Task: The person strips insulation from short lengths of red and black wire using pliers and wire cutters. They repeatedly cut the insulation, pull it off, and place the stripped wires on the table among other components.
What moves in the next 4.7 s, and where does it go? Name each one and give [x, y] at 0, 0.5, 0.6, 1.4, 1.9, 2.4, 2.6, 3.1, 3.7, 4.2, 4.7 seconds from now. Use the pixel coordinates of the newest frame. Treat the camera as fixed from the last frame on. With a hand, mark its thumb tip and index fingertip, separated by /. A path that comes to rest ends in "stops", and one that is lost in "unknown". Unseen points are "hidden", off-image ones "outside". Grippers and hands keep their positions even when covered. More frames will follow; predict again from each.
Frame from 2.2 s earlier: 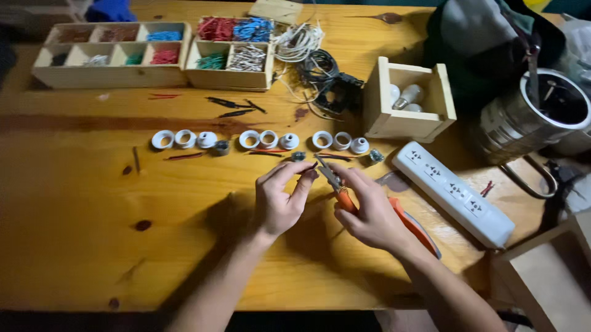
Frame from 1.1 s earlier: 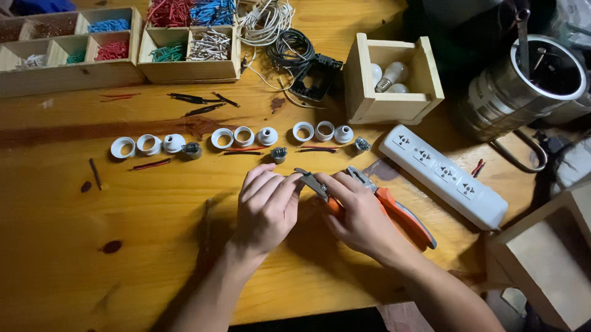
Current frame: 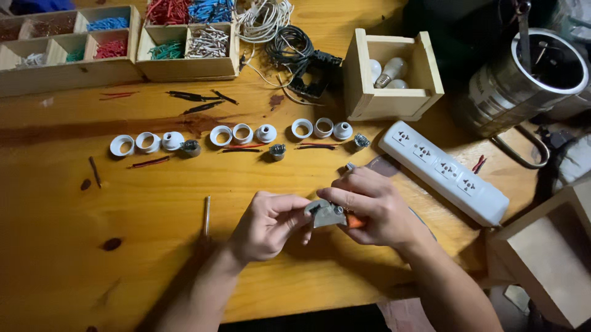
orange-handled pruning shears: [350, 219] [347, 207] [345, 207] [344, 211] [351, 212] [354, 217] [356, 216] [345, 206] [346, 208] [352, 211] [343, 208]
short black wire: [308, 211] [304, 192] [301, 192] [303, 194] [306, 202] [310, 212] [310, 209] [303, 191] [303, 193] [307, 199] [301, 193]
left hand: [314, 212]/[315, 228] [307, 197]/[309, 193] [305, 194]/[308, 193] [311, 200]/[310, 197] [310, 206]/[317, 210] [323, 214]/[326, 230] [330, 214]/[331, 229] [314, 195]/[308, 191] [314, 199]/[312, 196] [315, 207]/[319, 206] [311, 196]/[309, 192]
right hand: [338, 219]/[321, 196] [333, 196]/[325, 181] [333, 196]/[324, 180] [335, 198]/[324, 186] [342, 208]/[324, 187] [340, 216]/[320, 194] [339, 213]/[325, 192] [345, 192]/[322, 176] [340, 195]/[325, 181] [341, 204]/[326, 185] [342, 195]/[321, 180]

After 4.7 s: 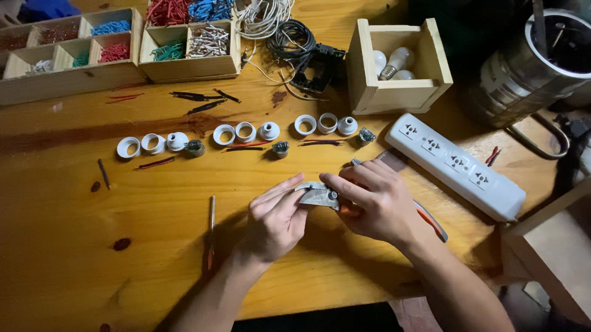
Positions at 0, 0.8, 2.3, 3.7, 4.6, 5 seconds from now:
left hand: [313, 195]/[311, 191] [314, 211]/[311, 220] [312, 201]/[317, 203] [308, 205]/[311, 219] [308, 194]/[310, 199] [312, 196]/[308, 191]
right hand: [344, 193]/[322, 179] [344, 205]/[326, 189] [341, 202]/[323, 179] [340, 217]/[314, 189] [337, 206]/[319, 179] [337, 208]/[315, 177]

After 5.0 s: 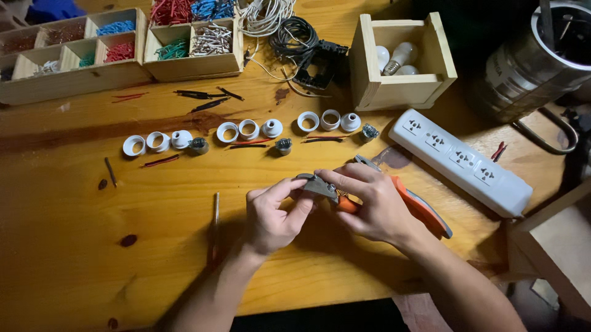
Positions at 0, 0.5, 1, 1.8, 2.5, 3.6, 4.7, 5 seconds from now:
orange-handled pruning shears: [344, 202] [346, 202] [353, 203] [350, 201] [350, 200] [351, 191] [403, 175] [396, 180]
short black wire: [303, 184] [305, 182] [308, 188] [307, 184] [307, 182] [305, 185] [328, 184] hidden
left hand: [315, 192]/[311, 188] [311, 190]/[315, 194] [317, 191]/[323, 209] [315, 192]/[321, 189] [311, 190]/[317, 195] [306, 193]/[320, 182] [330, 185]/[338, 199] [335, 167]/[342, 169]
right hand: [340, 205]/[318, 173] [335, 204]/[322, 178] [344, 201]/[326, 176] [341, 200]/[325, 175] [345, 205]/[322, 175] [338, 200]/[320, 187] [378, 164]/[371, 144] [366, 160]/[370, 158]

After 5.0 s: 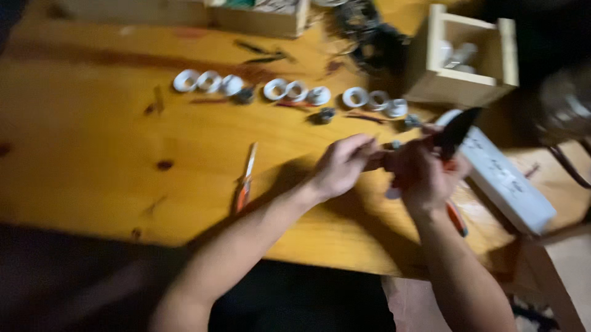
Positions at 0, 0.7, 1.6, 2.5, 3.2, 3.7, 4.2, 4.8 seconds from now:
orange-handled pruning shears: [443, 161] [425, 162] [422, 164] [356, 175] [407, 203] stops
orange and gray combination pliers: [441, 196] [441, 196] [441, 196] [441, 196] [424, 188] [453, 213] [470, 240] [436, 198]
short black wire: hidden hidden [373, 142] [336, 141] [355, 165] [371, 183] [402, 187] [345, 175]
left hand: [375, 147]/[380, 151] [381, 156]/[391, 143] [384, 144]/[384, 149] [347, 143]/[343, 140] [358, 167]/[358, 163] [372, 186]/[373, 181] [401, 192]/[406, 189] [346, 178]/[349, 179]
right hand: [411, 144]/[415, 142] [408, 147]/[408, 131] [396, 148]/[391, 159] [343, 191]/[355, 166] [415, 210]/[431, 180] [444, 222]/[466, 201] [458, 242]/[462, 215] [403, 207]/[412, 166]

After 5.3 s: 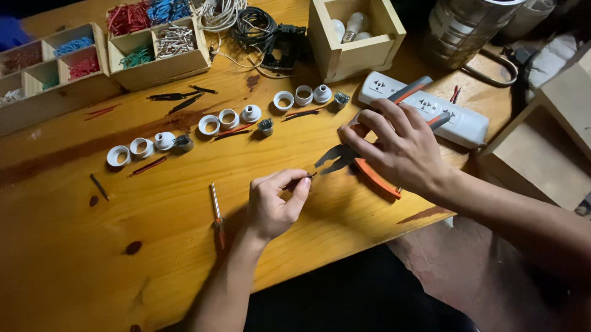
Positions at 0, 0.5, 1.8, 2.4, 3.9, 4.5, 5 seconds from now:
orange and gray combination pliers: [374, 136] [373, 141] [374, 140] [375, 158] [393, 165] [406, 150] [402, 153]
short black wire: [307, 178] [306, 179] [303, 176] [311, 179] [336, 181] [345, 170] [342, 174]
left hand: [306, 179]/[310, 180] [306, 177]/[312, 181] [304, 174]/[310, 177] [309, 180]/[316, 176] [335, 181]/[340, 180] [342, 170]/[348, 181] [338, 172]/[344, 182]
right hand: [361, 129]/[345, 129] [355, 132]/[345, 135] [361, 137]/[342, 129] [362, 176]/[358, 150] [386, 168]/[376, 154] [383, 163]/[389, 140] [388, 158]/[387, 148]

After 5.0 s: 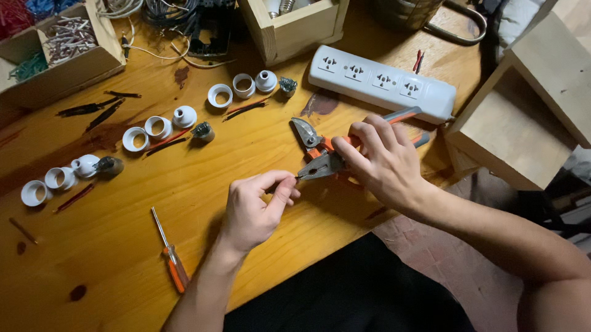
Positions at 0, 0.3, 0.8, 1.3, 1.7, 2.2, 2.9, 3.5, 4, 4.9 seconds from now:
short black wire: [293, 181] [290, 183] [293, 185] [287, 185] [290, 189] [273, 227] [297, 239] [281, 209] [284, 177] [284, 185]
left hand: [289, 180]/[297, 189] [286, 180]/[294, 180] [288, 186]/[295, 184] [283, 185]/[288, 192] [289, 187]/[295, 197] [283, 185]/[286, 193] [302, 231]/[277, 244] [278, 213]/[275, 209] [291, 178]/[292, 174] [285, 184]/[286, 184]
right hand: [344, 154]/[343, 141] [343, 154]/[338, 144] [342, 164]/[336, 146] [360, 137]/[341, 130] [344, 146]/[333, 142] [341, 158]/[337, 146] [350, 160]/[345, 138] [358, 155]/[351, 145] [366, 151]/[348, 141] [343, 152]/[333, 143]

